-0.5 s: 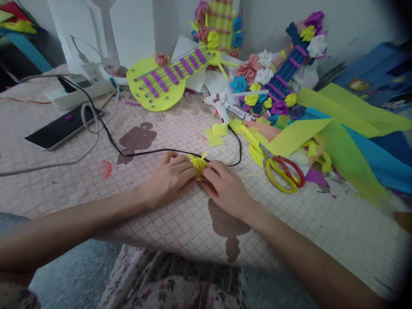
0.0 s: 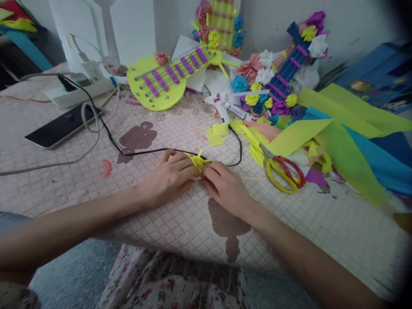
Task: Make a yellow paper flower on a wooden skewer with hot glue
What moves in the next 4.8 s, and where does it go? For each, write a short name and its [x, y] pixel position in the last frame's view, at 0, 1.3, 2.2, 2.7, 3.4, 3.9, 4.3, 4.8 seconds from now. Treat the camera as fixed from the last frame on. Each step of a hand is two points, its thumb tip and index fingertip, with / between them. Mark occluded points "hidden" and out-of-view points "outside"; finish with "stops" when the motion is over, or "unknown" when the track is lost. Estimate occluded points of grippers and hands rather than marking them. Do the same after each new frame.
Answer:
yellow paper flower: [199, 162] [196, 160] [195, 158] stops
left hand: [195, 178]/[195, 180] [191, 175]/[195, 176] [190, 173]/[193, 171] [191, 171]/[193, 172] [191, 170]/[188, 175] [190, 171]/[186, 175] [190, 170]/[189, 172] [191, 169]/[185, 173]
right hand: [206, 180]/[203, 181] [202, 176]/[202, 177] [202, 173]/[202, 174] [201, 172]/[201, 173] [197, 174]/[198, 174] stops

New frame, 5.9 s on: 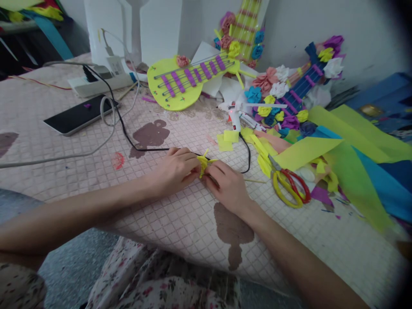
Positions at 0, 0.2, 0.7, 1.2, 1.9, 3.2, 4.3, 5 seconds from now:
yellow paper flower: [203, 163] [204, 163] [203, 165] [204, 165] [205, 165] [205, 169] stops

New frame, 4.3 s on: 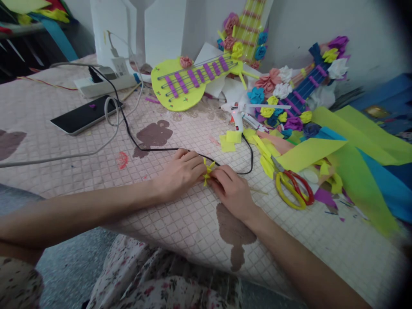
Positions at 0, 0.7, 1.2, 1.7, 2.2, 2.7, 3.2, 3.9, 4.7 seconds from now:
yellow paper flower: [208, 171] [208, 172] [210, 176] [209, 177] [197, 177] [195, 171] [195, 166] stops
wooden skewer: [234, 184] [233, 184] [232, 191] [269, 195] [248, 183] stops
white hot glue gun: [236, 112] [236, 112] [236, 112] [236, 112] [237, 112] [254, 106] [242, 157] [233, 168] [231, 173]
left hand: [208, 175]/[202, 175] [207, 177]/[200, 178] [206, 179]/[202, 180] [204, 180]/[202, 182] [191, 181]/[192, 184] [188, 175]/[193, 180] [188, 171]/[192, 177] [187, 172]/[189, 179] [189, 171]/[188, 177]
right hand: [211, 180]/[210, 180] [211, 179]/[211, 184] [236, 194]/[233, 195] [270, 180]/[269, 175] [242, 129]/[247, 125] [249, 122]/[250, 123] [239, 179]/[243, 174] [232, 187]/[245, 188] [231, 189]/[242, 190]

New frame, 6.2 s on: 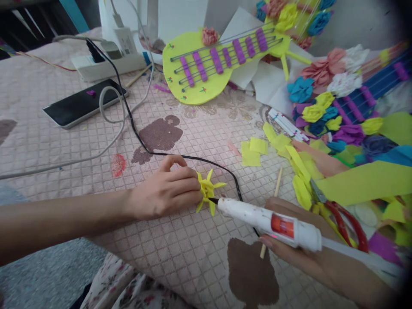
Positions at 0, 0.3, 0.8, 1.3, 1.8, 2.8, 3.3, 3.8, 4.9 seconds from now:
yellow paper flower: [207, 189] [208, 189] [207, 188] [208, 190] [207, 189] [207, 187] [206, 189] [207, 189] [228, 209]
white hot glue gun: [274, 225] [297, 207] [289, 115] [277, 122] stops
left hand: [198, 193]/[204, 199] [202, 194]/[201, 194] [202, 191]/[198, 194] [202, 194]/[198, 195] [203, 194]/[198, 194] [199, 191]/[198, 191] [198, 191]/[197, 189] [195, 195]/[195, 190] [215, 207]/[218, 209]
right hand: [260, 233]/[277, 243] [275, 220]/[274, 211] [274, 127]/[275, 129] [280, 142]/[289, 131] [219, 193]/[220, 178] [213, 192]/[211, 179] [223, 189]/[220, 179] [253, 192]/[248, 188] [272, 208]/[283, 204]

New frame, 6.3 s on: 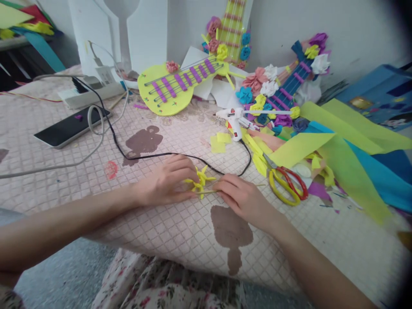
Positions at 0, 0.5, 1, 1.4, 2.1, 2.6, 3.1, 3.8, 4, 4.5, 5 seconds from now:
left hand: [197, 193]/[199, 185] [199, 193]/[202, 195] [199, 195]/[201, 195] [200, 194]/[201, 194] [199, 193]/[200, 194] [200, 192]/[198, 192] stops
right hand: [220, 193]/[213, 192] [215, 196]/[212, 195] [209, 198]/[210, 197] [206, 197]/[207, 198] [206, 196]/[207, 197] [207, 195]/[206, 197] [208, 195]/[206, 195] [209, 195]/[205, 196] [210, 195]/[203, 194] [205, 192]/[203, 192] [205, 191]/[202, 191]

